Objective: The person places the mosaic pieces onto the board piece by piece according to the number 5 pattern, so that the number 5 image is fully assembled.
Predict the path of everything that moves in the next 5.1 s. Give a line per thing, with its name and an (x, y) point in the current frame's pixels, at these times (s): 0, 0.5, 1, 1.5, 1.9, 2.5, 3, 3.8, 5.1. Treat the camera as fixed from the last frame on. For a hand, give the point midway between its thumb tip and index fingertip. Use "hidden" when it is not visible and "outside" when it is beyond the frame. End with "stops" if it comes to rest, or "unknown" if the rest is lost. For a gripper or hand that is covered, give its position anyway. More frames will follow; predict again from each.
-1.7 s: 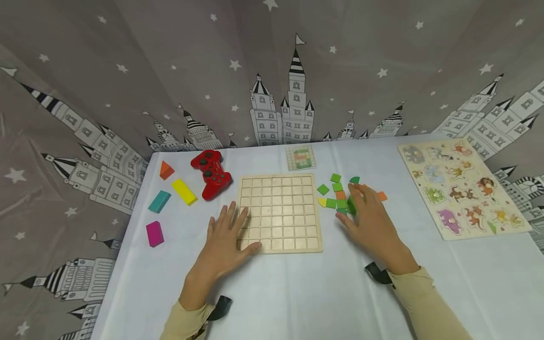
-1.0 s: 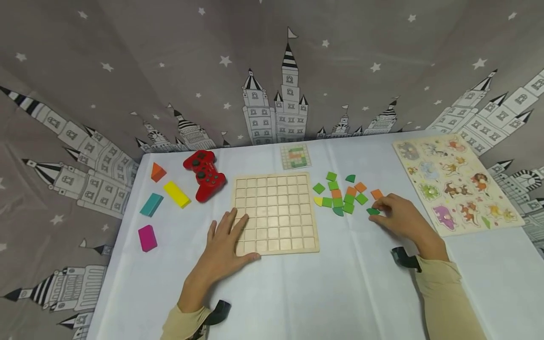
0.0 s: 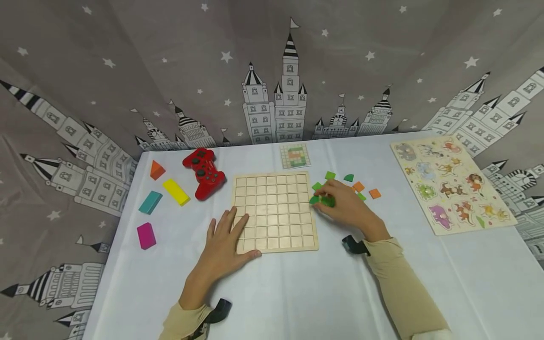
dark green quarter-circle tile: (314, 200) (266, 191) (260, 190) stops
orange square tile: (375, 194) (375, 194) (375, 194) (375, 194) (375, 194) (375, 194) (375, 194) (345, 186) (260, 199)
right hand: (304, 202) (255, 191) (250, 190) (251, 190) (252, 190) (316, 185) (365, 195) (334, 188) (251, 199)

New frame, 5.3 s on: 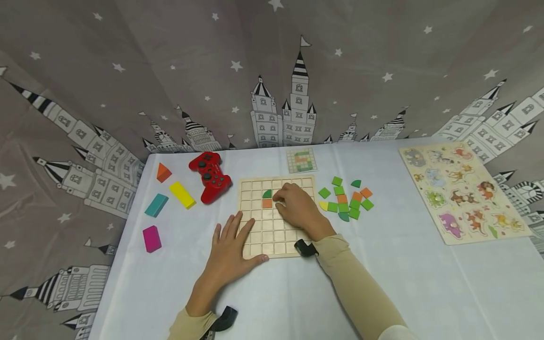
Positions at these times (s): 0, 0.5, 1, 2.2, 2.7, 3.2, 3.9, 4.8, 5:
orange square tile: (366, 193) (369, 191) (371, 190) (354, 187) (285, 206) (267, 214) stops
right hand: (265, 202) (332, 190) (362, 189) (344, 189) (276, 206) (259, 214) (259, 213) (345, 197) (349, 198)

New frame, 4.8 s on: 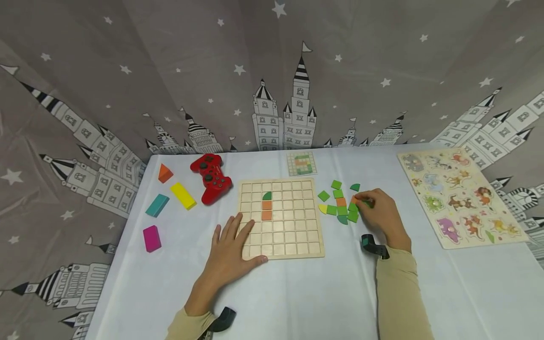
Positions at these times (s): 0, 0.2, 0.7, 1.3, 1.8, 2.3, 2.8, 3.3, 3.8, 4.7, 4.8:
orange square tile: (355, 199) (355, 200) (356, 196) (356, 197) (321, 196) (280, 213) stops
right hand: (344, 200) (348, 200) (349, 196) (347, 196) (311, 197) (271, 212) (268, 215) (268, 215) (270, 215) (335, 196) (341, 194)

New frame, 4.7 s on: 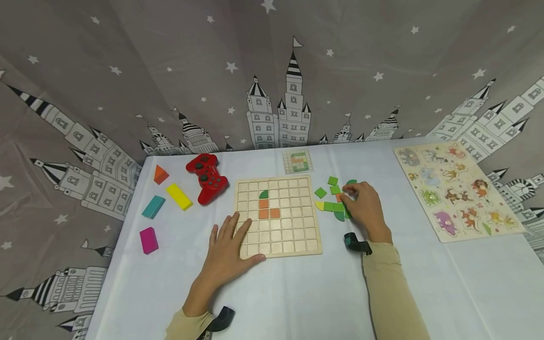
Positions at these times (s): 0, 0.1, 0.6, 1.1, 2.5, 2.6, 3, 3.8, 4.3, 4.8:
orange square tile: (340, 197) (346, 195) (351, 193) (352, 195) (285, 212) stops
right hand: (331, 192) (338, 191) (345, 191) (343, 193) (276, 213) (276, 213) (278, 212) (332, 195) (355, 202) (353, 201)

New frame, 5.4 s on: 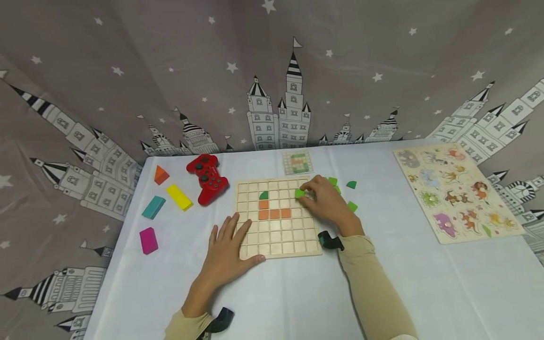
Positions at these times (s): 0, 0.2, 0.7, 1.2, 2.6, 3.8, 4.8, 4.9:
light green square tile: (300, 194) (280, 194) (273, 195) stops
light green square tile: (335, 190) (335, 190) (335, 190) (335, 190) (335, 192) (283, 193) stops
right hand: (290, 195) (272, 194) (263, 193) (265, 194) (325, 192) (273, 193) stops

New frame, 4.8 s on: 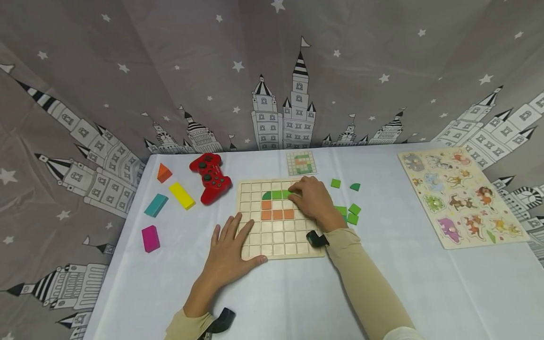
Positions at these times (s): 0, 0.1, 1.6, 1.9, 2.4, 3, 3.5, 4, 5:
light green square tile: (336, 183) (336, 183) (335, 184) (333, 184) (307, 189) (297, 192) stops
right hand: (278, 193) (280, 193) (329, 184) (326, 184) (300, 190) (290, 192) (290, 193) (292, 192) (315, 202)

